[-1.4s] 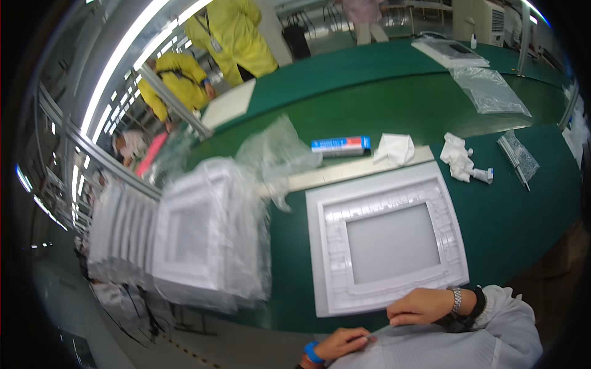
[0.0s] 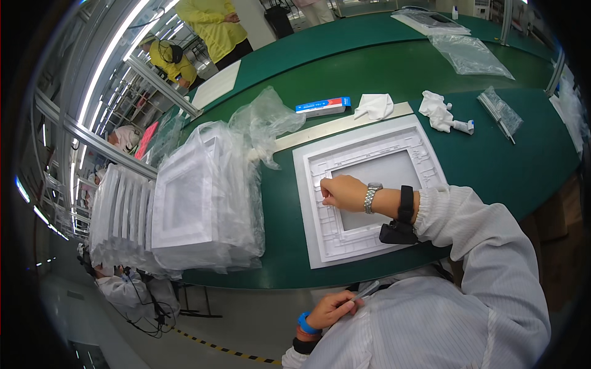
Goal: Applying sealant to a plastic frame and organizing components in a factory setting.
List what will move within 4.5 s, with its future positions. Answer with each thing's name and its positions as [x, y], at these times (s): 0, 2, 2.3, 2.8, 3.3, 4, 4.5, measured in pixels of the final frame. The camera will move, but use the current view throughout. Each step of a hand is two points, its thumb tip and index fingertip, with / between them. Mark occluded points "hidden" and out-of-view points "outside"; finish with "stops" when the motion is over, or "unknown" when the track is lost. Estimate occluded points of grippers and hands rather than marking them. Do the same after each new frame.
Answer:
thin white plastic rod: [368, 290] [449, 188] [441, 191] [456, 192] [460, 199] [543, 80] [463, 125]
left hand: [353, 303]/[361, 303] [364, 286]/[365, 294] [367, 292]/[369, 300] [361, 287]/[365, 292] [361, 284]/[367, 285] [356, 281]/[358, 280] [352, 282]/[352, 279]
right hand: [325, 204]/[329, 195] [417, 210]/[416, 219] [412, 229]/[408, 229] [422, 228]/[418, 230] [421, 230]/[417, 236] [480, 133]/[484, 152] [438, 151]/[445, 150]

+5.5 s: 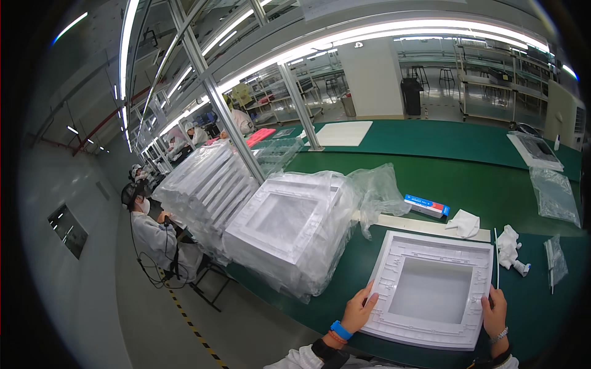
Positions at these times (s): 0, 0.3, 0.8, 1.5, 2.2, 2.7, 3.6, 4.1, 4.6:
wide white plastic bezel frame: [431, 290] [434, 292] [425, 302] [431, 300] [423, 285] [423, 307] [427, 309] stops
left hand: [376, 296]/[374, 283] [369, 300]/[367, 283] [362, 306]/[368, 297] [363, 328]/[367, 309] [359, 325]/[357, 302] [354, 335]/[359, 313] [350, 323]/[359, 312] [344, 335]/[359, 310] [341, 339]/[357, 309]
right hand: [485, 299]/[488, 288] [496, 295]/[489, 286] [491, 301]/[484, 298] [494, 299]/[489, 291] [480, 314]/[482, 302] [494, 301]/[481, 297] [499, 301]/[481, 300] stops

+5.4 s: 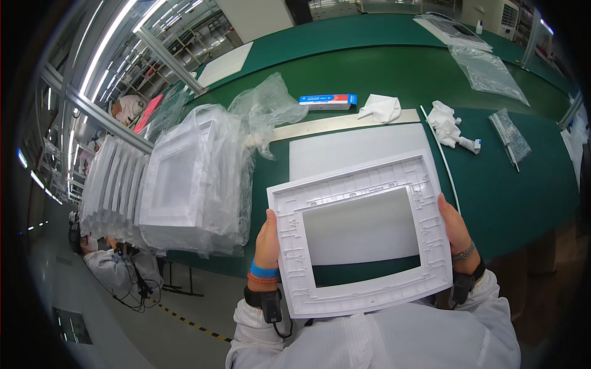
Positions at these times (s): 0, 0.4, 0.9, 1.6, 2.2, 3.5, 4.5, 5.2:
wide white plastic bezel frame: [361, 238] [362, 239] [367, 227] [379, 180] [377, 207] [374, 196] [378, 246] [343, 188]
narrow white plastic inner frame: hidden hidden hidden [376, 215] [368, 228] [379, 222] [371, 164] [362, 179]
left hand: [268, 210]/[292, 209] [268, 212]/[293, 210] [238, 209]/[261, 195] [197, 198]/[240, 196] [217, 214]/[239, 223] [237, 237]/[229, 224] [226, 250]/[222, 231] [221, 196]/[230, 187]
right hand: [442, 195]/[421, 201] [442, 195]/[420, 201] [451, 151]/[424, 152] [499, 155]/[456, 152] [496, 176]/[465, 179] [505, 170]/[460, 162] [467, 115]/[443, 141] [441, 156]/[422, 155]

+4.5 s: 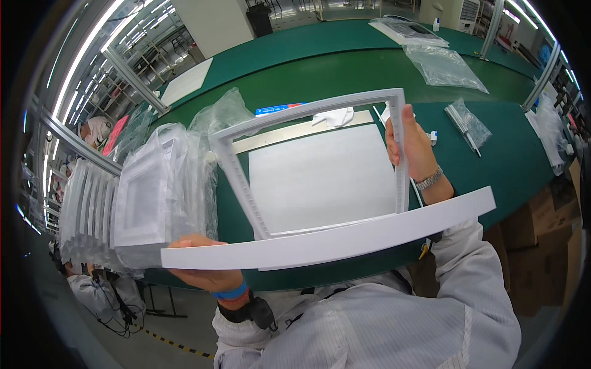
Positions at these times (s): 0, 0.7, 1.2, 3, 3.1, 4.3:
wide white plastic bezel frame: [332, 243] [296, 193] [371, 161] [413, 129] [411, 129] [385, 162]
narrow white plastic inner frame: [319, 166] [314, 182] [319, 177] [333, 178] stops
left hand: [189, 261]/[184, 244] [182, 213]/[191, 204] [266, 217]/[253, 207] [325, 237]/[326, 196] [324, 248]/[334, 213] [255, 139]/[262, 113]
right hand: [410, 106]/[389, 136] [389, 149]/[371, 152] [458, 170]/[444, 162] [486, 173]/[471, 170] [484, 171]/[469, 168] [455, 178]/[433, 168]

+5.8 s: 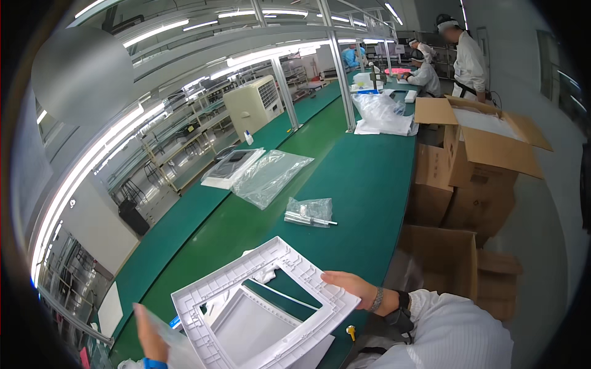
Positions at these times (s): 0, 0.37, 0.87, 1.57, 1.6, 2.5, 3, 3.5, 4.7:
wide white plastic bezel frame: [263, 309] [256, 318] [280, 357] [272, 353] [267, 349] [233, 312] [184, 355] [227, 364] [274, 368]
clear plastic bag: [174, 343] [159, 327] [187, 329] [187, 350] [185, 349] [184, 320] [151, 352] [162, 342] [249, 346]
left hand: [146, 332]/[139, 314] [166, 337]/[144, 322] [186, 351]/[160, 327] outside outside outside/[216, 361] outside outside outside
right hand: [323, 276]/[310, 282] [321, 281]/[308, 286] [325, 303]/[315, 312] [317, 310]/[308, 316] [316, 309]/[306, 314] [289, 321]/[283, 311] [295, 368]/[301, 350] [275, 345]/[278, 329] [310, 309]/[289, 300]

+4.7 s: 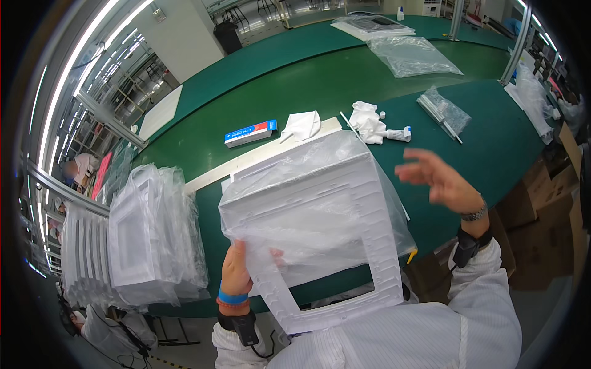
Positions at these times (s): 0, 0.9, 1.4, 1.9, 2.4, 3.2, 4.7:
wide white plastic bezel frame: [319, 244] [323, 248] [345, 234] [297, 184] [249, 143] [82, 229] [126, 238]
clear plastic bag: [312, 203] [316, 236] [341, 228] [291, 186] [238, 153] [81, 236] [124, 244]
left hand: [235, 239]/[262, 241] [296, 315]/[308, 304] [313, 324]/[314, 304] [274, 300]/[276, 280] [275, 231]/[280, 209] [99, 282]/[105, 280] [122, 277]/[128, 273]
right hand: [422, 206]/[402, 180] [398, 222]/[376, 225] [408, 255]/[398, 246] [401, 201]/[384, 192] [340, 185]/[334, 162] [341, 242]/[337, 239] [340, 250]/[338, 250]

